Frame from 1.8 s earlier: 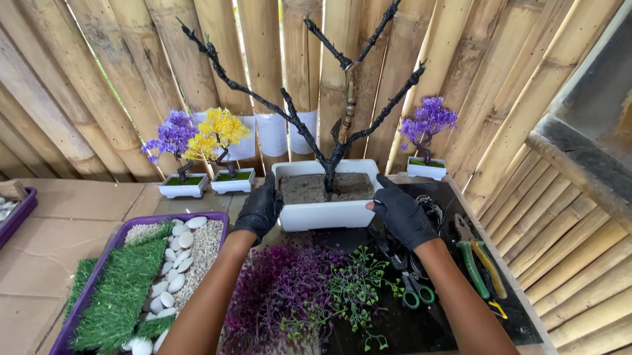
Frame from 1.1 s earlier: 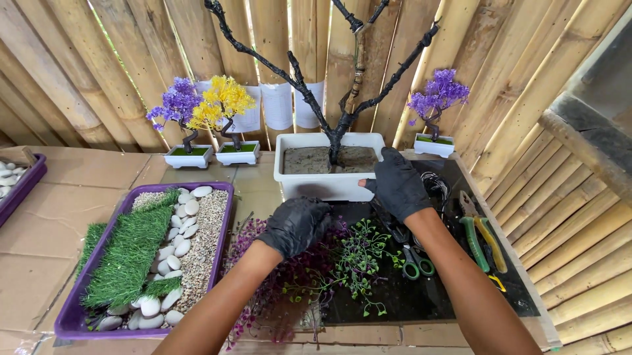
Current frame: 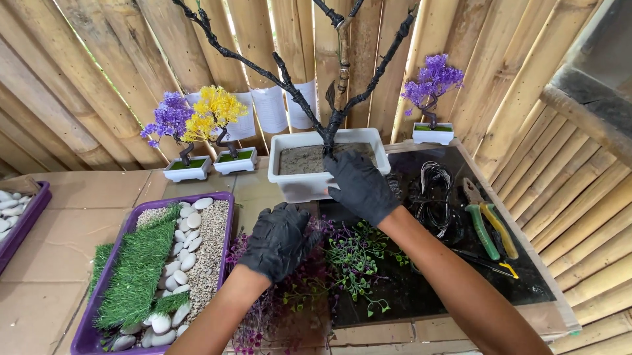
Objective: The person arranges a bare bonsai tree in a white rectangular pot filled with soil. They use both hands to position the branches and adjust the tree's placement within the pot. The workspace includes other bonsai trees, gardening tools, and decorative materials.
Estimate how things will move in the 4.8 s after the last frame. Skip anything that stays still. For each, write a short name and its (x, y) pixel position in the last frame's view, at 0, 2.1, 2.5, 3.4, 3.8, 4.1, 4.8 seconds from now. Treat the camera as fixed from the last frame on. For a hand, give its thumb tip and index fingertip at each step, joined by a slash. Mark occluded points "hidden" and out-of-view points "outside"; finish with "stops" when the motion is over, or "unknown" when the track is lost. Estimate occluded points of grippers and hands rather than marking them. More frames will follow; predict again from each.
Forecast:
bare bonsai tree in white rectangular pot: (328, 158) (333, 155) (333, 155) (331, 151) (330, 153) (328, 149) (327, 145)
bunch of purple artificial foliage: (269, 278) (283, 244) stops
right hand: (324, 188)/(322, 160) (349, 303)/(333, 268) (362, 270)/(358, 257) (369, 169)/(370, 160) (344, 153)/(348, 146) (343, 152)/(344, 146) (319, 150)/(318, 136)

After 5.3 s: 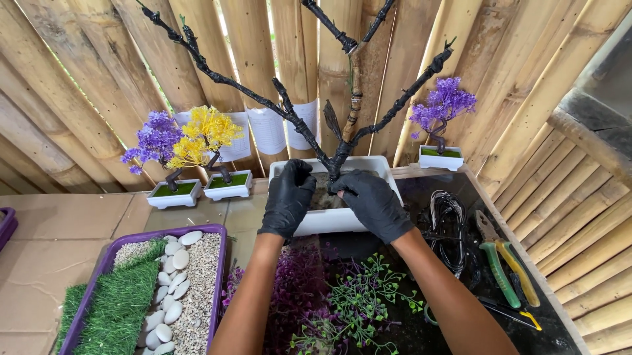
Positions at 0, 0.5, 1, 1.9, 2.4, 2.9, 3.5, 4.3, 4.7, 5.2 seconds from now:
left hand: (312, 177)/(309, 168) (335, 165)/(330, 162) (332, 166)/(330, 162) (325, 173)/(327, 167) (336, 167)/(330, 161) (337, 164)/(335, 162) (334, 165)/(333, 165) (334, 166)/(334, 167) (328, 161)/(331, 162) (327, 163)/(331, 162)
right hand: (334, 187)/(334, 182) (332, 194)/(333, 190) (333, 189)/(343, 180) (326, 184)/(336, 181) (338, 177)/(345, 177) (344, 176)/(350, 177) (351, 177)/(356, 173) (349, 180)/(351, 175) (349, 176)/(350, 171) (349, 173)/(349, 168)

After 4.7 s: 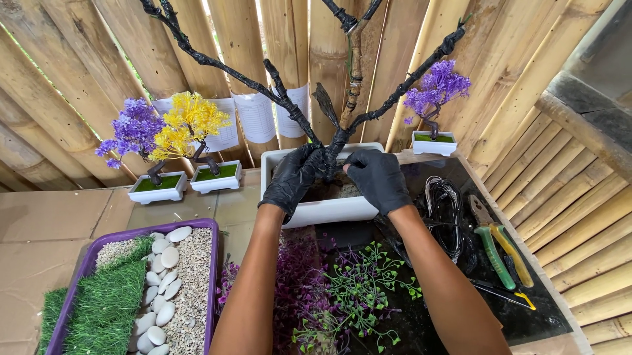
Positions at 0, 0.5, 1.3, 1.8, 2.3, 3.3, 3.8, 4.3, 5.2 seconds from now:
amber lighter: hidden hidden hidden hidden hidden (486, 309) (480, 302) (463, 191) (389, 161)
left hand: (326, 149)/(328, 150) (325, 152)/(327, 150) (326, 152)/(329, 155) (326, 152)/(331, 159) (325, 151)/(329, 156) (328, 166)/(323, 152) (325, 162)/(324, 152) (309, 146)/(303, 155) (333, 173)/(325, 164)
right hand: (346, 165)/(347, 160) (345, 161)/(345, 156) (337, 157)/(340, 153) (341, 157)/(330, 153) (338, 150)/(324, 148) (415, 165)/(417, 157) (475, 319)/(477, 288) (438, 206)/(435, 187) (335, 164)/(331, 138)

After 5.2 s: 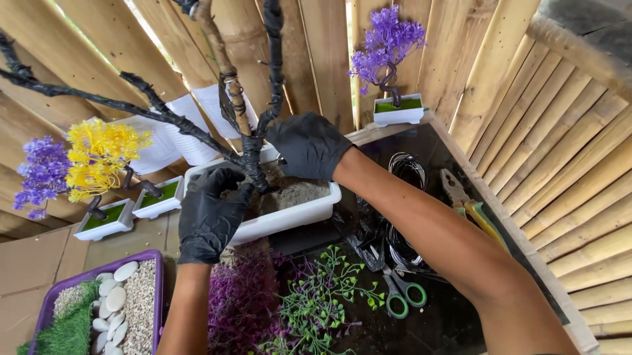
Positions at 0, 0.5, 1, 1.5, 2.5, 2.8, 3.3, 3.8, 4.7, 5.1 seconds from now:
bare bonsai tree in white rectangular pot: (263, 187) (272, 180) (269, 184) (271, 184) (271, 184) (268, 181) (267, 174) (268, 175) (262, 180) (262, 180)
amber lighter: (309, 164) (280, 150) (273, 146) (276, 150) (287, 120) (292, 114) (276, 151) (283, 134) (354, 136) (321, 117)
left hand: (261, 182)/(252, 172) (260, 179)/(261, 167) (252, 186)/(243, 186) (242, 192)/(232, 188) (249, 184)/(244, 182) (256, 178)/(251, 178) (259, 173)/(252, 167) (261, 170)/(251, 176) (241, 180)/(235, 173) (239, 177)/(230, 171)
right hand: (276, 164)/(265, 135) (278, 148)/(274, 137) (255, 145)/(272, 134) (259, 145)/(268, 133) (278, 141)/(287, 118) (295, 123)/(282, 112) (279, 160)/(284, 148) (293, 139)/(288, 129) (354, 133)/(359, 108) (309, 126)/(310, 109)

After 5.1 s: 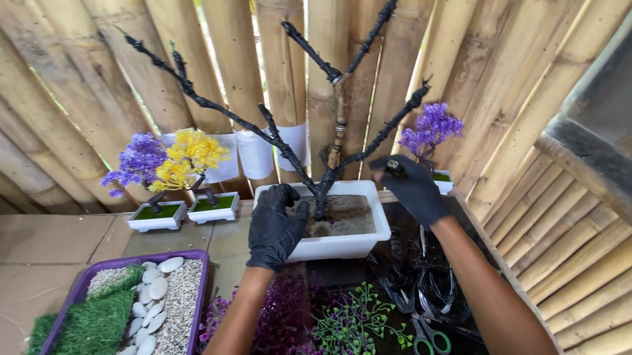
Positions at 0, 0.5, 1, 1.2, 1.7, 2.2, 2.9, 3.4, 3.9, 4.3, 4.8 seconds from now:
amber lighter: (391, 172) hidden hidden hidden hidden (398, 294) stops
black plastic strip: hidden hidden (355, 148) (359, 151) (375, 159) (375, 160) (361, 144) (359, 136) (379, 129) (377, 138) (349, 205)
left hand: (305, 204)/(297, 198) (303, 208)/(295, 203) (331, 167)/(320, 149) (334, 171)/(330, 160) (334, 162)/(330, 157) (336, 162)/(332, 157) (337, 165)/(331, 159) (335, 166)/(330, 157) (360, 146)/(362, 121) (359, 154)/(362, 150) (331, 198)/(340, 179)
right hand: (372, 177)/(375, 164) (331, 149)/(336, 149) (364, 138)/(371, 139) (372, 133)/(378, 141) (398, 281)/(393, 251) (387, 209)/(395, 188) (375, 130)/(379, 129) (376, 119)/(380, 115) (384, 123)/(385, 120) (392, 126)/(392, 118) (378, 185)/(377, 178)

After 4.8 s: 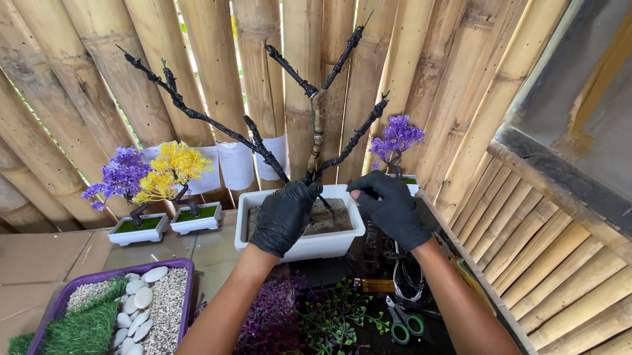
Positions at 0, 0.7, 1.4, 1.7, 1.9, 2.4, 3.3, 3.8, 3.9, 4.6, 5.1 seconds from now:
black plastic strip: (326, 205) (317, 184) (315, 181) (328, 200) (329, 203) (331, 179) (334, 182) (327, 183) (325, 184) (311, 192) (304, 192)
left hand: (309, 202)/(317, 184) (316, 208)/(320, 187) (312, 172)/(310, 165) (314, 169)/(310, 162) (314, 169)/(311, 165) (315, 169)/(312, 165) (317, 176)/(320, 164) (320, 177)/(324, 164) (314, 175)/(318, 161) (311, 185)/(312, 179) (324, 193)/(309, 176)
right hand: (350, 187)/(350, 181) (326, 182)/(320, 175) (330, 184)/(330, 168) (326, 199)/(327, 173) (325, 196)/(325, 171) (334, 180)/(337, 161) (319, 179)/(332, 174) (319, 189)/(325, 181) (314, 191)/(322, 179) (302, 197)/(309, 191) (314, 208)/(322, 194)

